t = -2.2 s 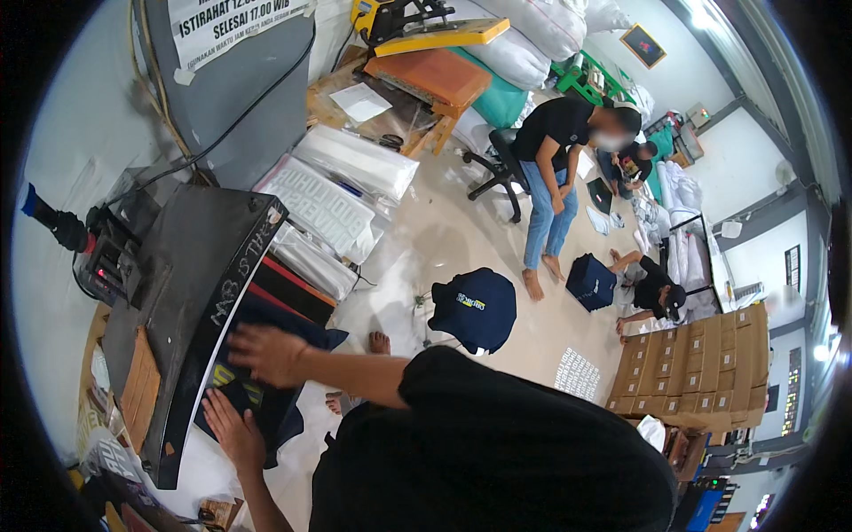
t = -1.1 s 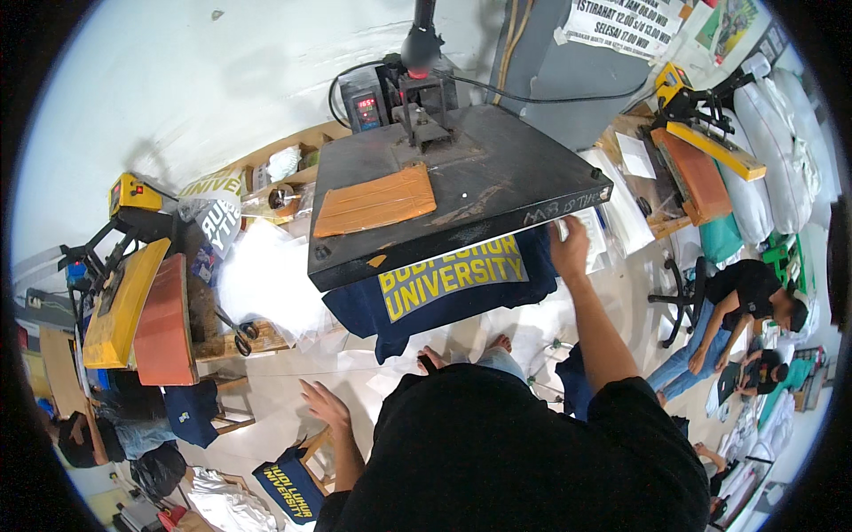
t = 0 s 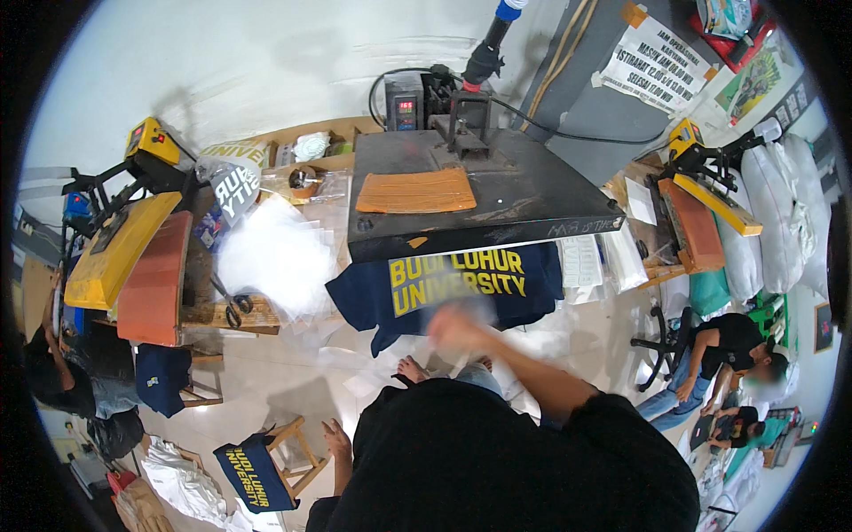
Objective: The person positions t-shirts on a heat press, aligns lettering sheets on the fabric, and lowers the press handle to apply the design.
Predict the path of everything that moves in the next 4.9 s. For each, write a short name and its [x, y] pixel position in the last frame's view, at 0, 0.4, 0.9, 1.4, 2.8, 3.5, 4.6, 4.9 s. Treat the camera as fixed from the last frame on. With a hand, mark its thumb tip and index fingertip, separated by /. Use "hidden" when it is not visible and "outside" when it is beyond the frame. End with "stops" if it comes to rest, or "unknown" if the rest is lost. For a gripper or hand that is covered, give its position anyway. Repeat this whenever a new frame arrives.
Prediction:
translucent lettering transfer sheet: [446, 290] [412, 321] [357, 400] [448, 401] hidden hidden hidden hidden
left hand: [332, 417]/[323, 421] [333, 368]/[324, 362] [314, 395]/[318, 380] [368, 437]/[368, 434] [389, 471]/[381, 473] stops
right hand: [433, 336]/[437, 328] [407, 389]/[414, 380] [408, 478]/[402, 472] [496, 386]/[485, 373] [510, 251]/[513, 244] [516, 251]/[517, 243] [511, 249]/[523, 224] [524, 226]/[528, 214]

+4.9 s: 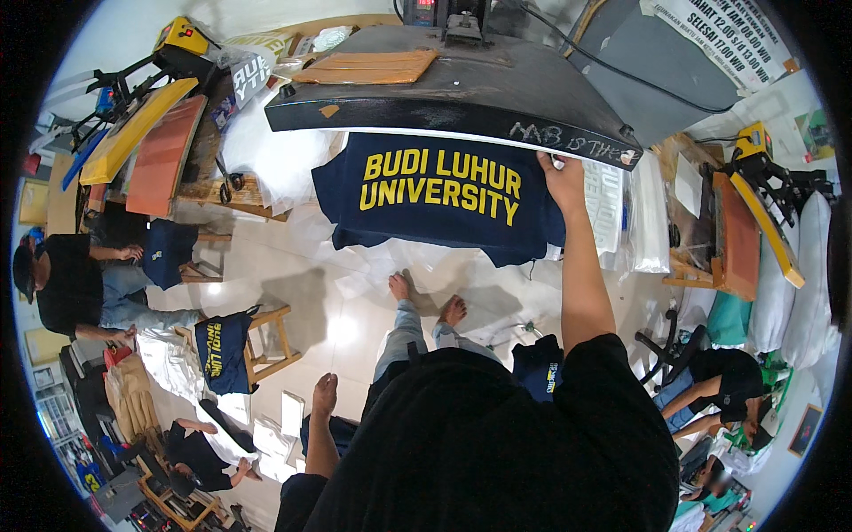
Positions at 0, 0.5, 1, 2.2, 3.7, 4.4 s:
navy t-shirt: [439, 193] [436, 191] [438, 196] [446, 203] [351, 190] [351, 190]
black heat press lid with handle: [455, 88] [455, 88] [455, 88] [455, 88] [366, 118] [365, 145]
left hand: [333, 375]/[331, 375] [336, 374]/[335, 375] [336, 282]/[335, 277] [371, 172]/[359, 144] [478, 232]/[469, 158] [454, 197]/[442, 185]
right hand: [534, 152]/[544, 142] [492, 189]/[512, 151] [554, 163]/[558, 153] [573, 179]/[579, 166] [442, 255]/[446, 234] [472, 224]/[469, 211]

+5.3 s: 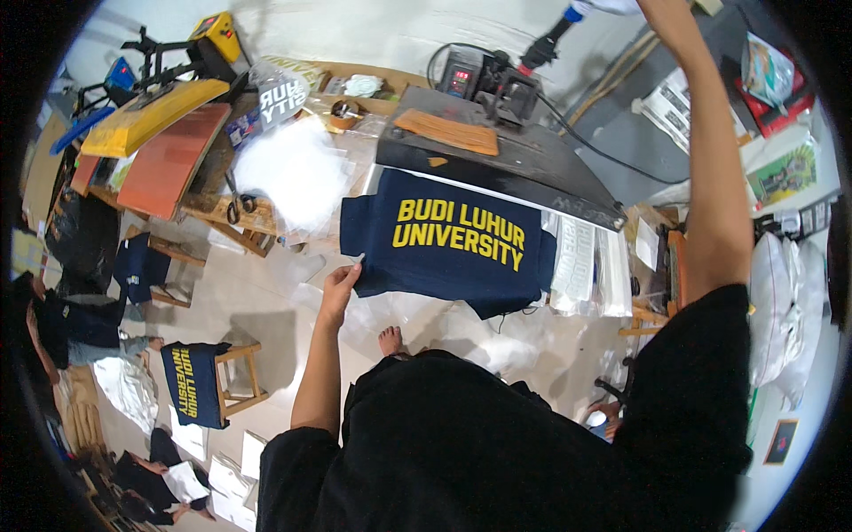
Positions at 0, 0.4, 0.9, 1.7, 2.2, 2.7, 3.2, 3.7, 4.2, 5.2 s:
navy t-shirt: [453, 242] [447, 247] [439, 257] [268, 157] [290, 175] stops
navy t-shirt: [512, 421] [512, 421] [512, 421] [512, 421] [512, 421] [512, 421] [511, 426] [514, 420] [539, 432] [522, 454]
left hand: [356, 266]/[360, 273] [344, 275]/[339, 271] [324, 269]/[329, 261] [149, 179]/[149, 171] [282, 343]/[286, 337] [238, 397]/[233, 392] [248, 409]/[240, 403] [491, 408]/[496, 383] [507, 414]/[521, 410] [450, 517]/[483, 518]
right hand: outside [538, 299]/[529, 299] [525, 325]/[540, 299] [330, 213]/[330, 185] [410, 392]/[416, 393] [464, 449]/[459, 440] [472, 460]/[466, 462] [498, 464]/[522, 455] [658, 462]/[651, 457] [638, 483]/[653, 481]

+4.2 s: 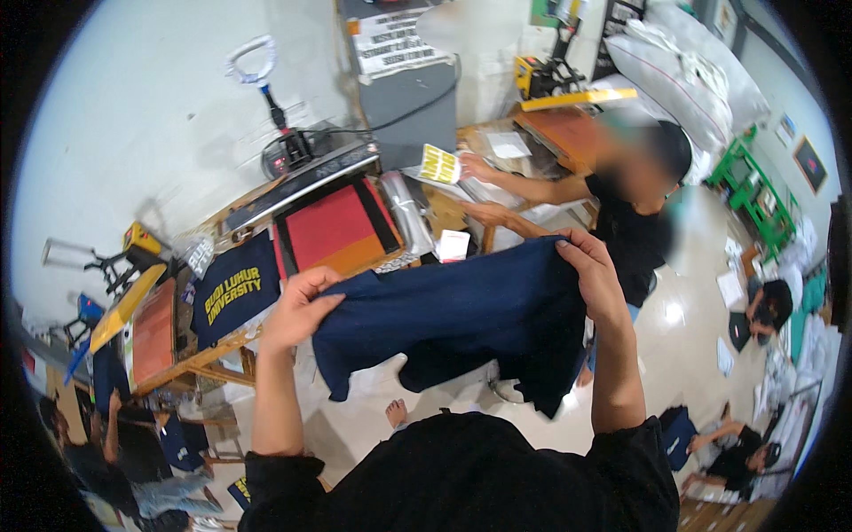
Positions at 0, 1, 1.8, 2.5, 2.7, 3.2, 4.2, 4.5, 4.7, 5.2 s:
navy t-shirt: [453, 319] [400, 331] [371, 345] [359, 295] [353, 283] [365, 299] [346, 262] [345, 263] [352, 265] [346, 267]
left hand: [343, 296]/[348, 287] [268, 341]/[271, 323] [300, 332]/[295, 342] [292, 294]/[291, 302] [284, 269]/[283, 273] [275, 273]/[274, 275] [294, 247]/[281, 235] [265, 245]/[267, 248] stops
right hand: [556, 242]/[547, 246] [532, 270]/[541, 252] [424, 277]/[430, 277] [411, 244]/[418, 246] [399, 223]/[403, 221] [408, 211]/[411, 208] [357, 212]/[363, 193] [382, 191]/[390, 189] [387, 190]/[396, 192] [382, 190]/[389, 186]

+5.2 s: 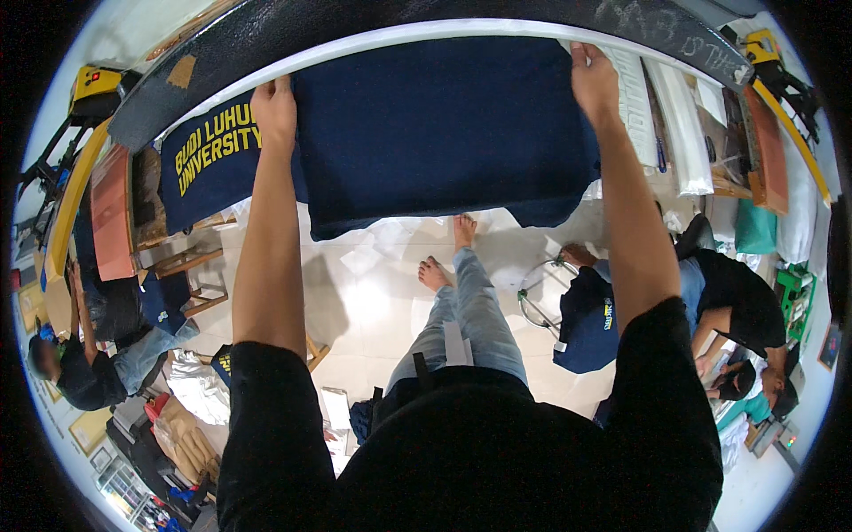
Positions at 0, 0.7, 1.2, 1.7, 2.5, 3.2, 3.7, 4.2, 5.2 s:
translucent lettering transfer sheet: hidden [630, 89] [623, 97] [653, 102] [407, 124] [444, 133] [438, 137] [435, 131] [444, 128]
left hand: [292, 64]/[293, 66] [376, 176]/[350, 125] [411, 305]/[387, 265] [388, 251]/[349, 209] [369, 179]/[280, 166] [366, 161]/[346, 126] [402, 160]/[381, 123] [409, 153]/[382, 121] [377, 119]/[349, 91]
right hand: [567, 45]/[574, 40] [636, 115]/[658, 116] [637, 146]/[652, 147] [670, 135]/[688, 130] [419, 146]/[432, 100] [470, 182]/[494, 139] [505, 47]/[482, 52] [470, 16]/[433, 42] [497, 39]/[503, 24]

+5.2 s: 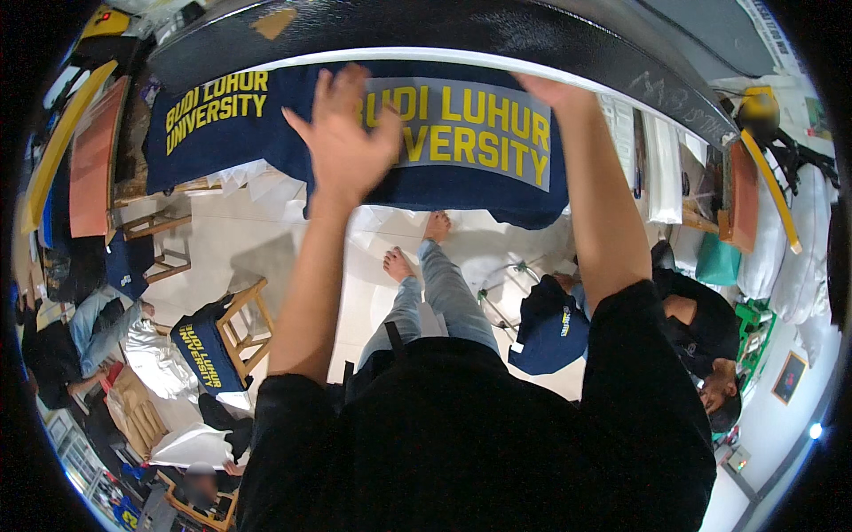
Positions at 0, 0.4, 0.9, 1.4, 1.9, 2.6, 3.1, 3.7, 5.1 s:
left hand: [387, 109]/[363, 77] [314, 47]/[308, 50] [297, 51]/[289, 52] [291, 92]/[283, 76] [342, 164]/[338, 135] [347, 164]/[346, 138] [342, 163]/[339, 137] [343, 165]/[340, 136] [348, 168]/[345, 139]
right hand: [509, 54]/[516, 40] [557, 62]/[565, 61] [574, 66]/[569, 68] [576, 103]/[581, 91] [543, 184]/[547, 168] [549, 183]/[550, 166] [543, 184]/[547, 168] [543, 184]/[548, 168] [503, 23]/[445, 44]

